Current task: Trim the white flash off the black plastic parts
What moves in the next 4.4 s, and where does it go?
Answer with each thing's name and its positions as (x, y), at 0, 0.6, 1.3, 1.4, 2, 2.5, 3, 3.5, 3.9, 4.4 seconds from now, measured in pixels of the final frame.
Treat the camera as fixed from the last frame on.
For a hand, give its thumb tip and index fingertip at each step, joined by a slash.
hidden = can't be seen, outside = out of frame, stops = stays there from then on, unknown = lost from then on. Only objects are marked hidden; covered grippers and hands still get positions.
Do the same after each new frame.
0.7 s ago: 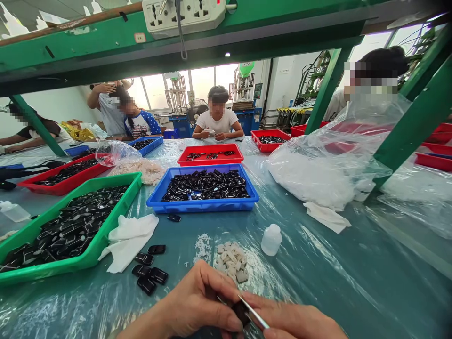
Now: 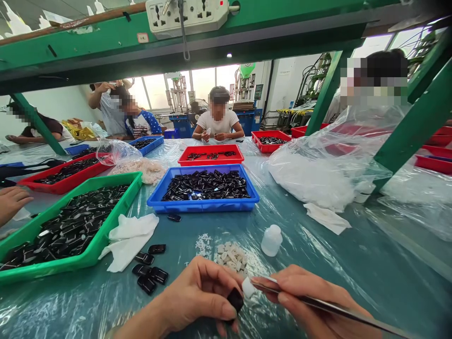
black plastic part: (234, 302) (235, 292) (248, 309) (249, 311) (250, 311) stops
metal tweezers: (335, 310) (308, 273) (282, 264) (280, 263) (277, 263) stops
left hand: (237, 317)/(245, 300) (242, 294)/(244, 286) outside/(252, 299) outside/(252, 299) outside/(249, 292) stops
right hand: (279, 294)/(277, 288) (269, 270)/(263, 272) (261, 263)/(263, 280) (260, 263)/(262, 280) (256, 265)/(260, 282) (256, 265)/(259, 282) (256, 267)/(260, 286) stops

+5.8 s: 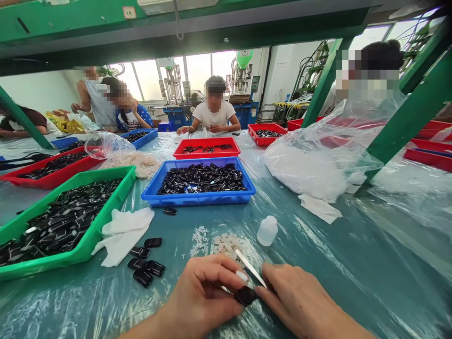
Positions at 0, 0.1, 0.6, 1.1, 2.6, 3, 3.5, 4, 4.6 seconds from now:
black plastic part: (245, 296) (245, 300) (246, 299) (249, 307) (242, 287) (244, 293) (231, 266) (228, 259) (224, 256)
metal tweezers: (253, 270) (253, 270) (252, 268) (248, 264) (253, 271) (287, 255) (256, 289) (248, 293) (253, 292)
left hand: (250, 312)/(251, 294) (250, 310)/(252, 299) (250, 309)/(255, 299) (245, 314)/(257, 302) (244, 297)/(249, 287) (247, 296)/(250, 289) (238, 277)/(236, 266) (236, 271)/(233, 258) (232, 267)/(229, 254)
right hand: (265, 284)/(270, 295) (263, 282)/(269, 292) (265, 281)/(252, 285) (258, 286)/(234, 278) (265, 286)/(263, 289) (274, 259)/(285, 283) (269, 301)/(260, 306) (269, 323)/(235, 286) (271, 315)/(239, 279)

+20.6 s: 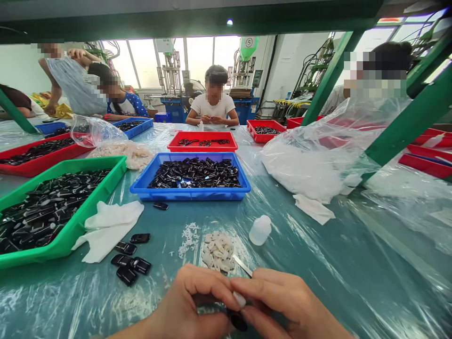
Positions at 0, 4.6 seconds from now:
black plastic part: (238, 321) (231, 285)
left hand: (240, 324)/(245, 320) (234, 308)/(233, 280)

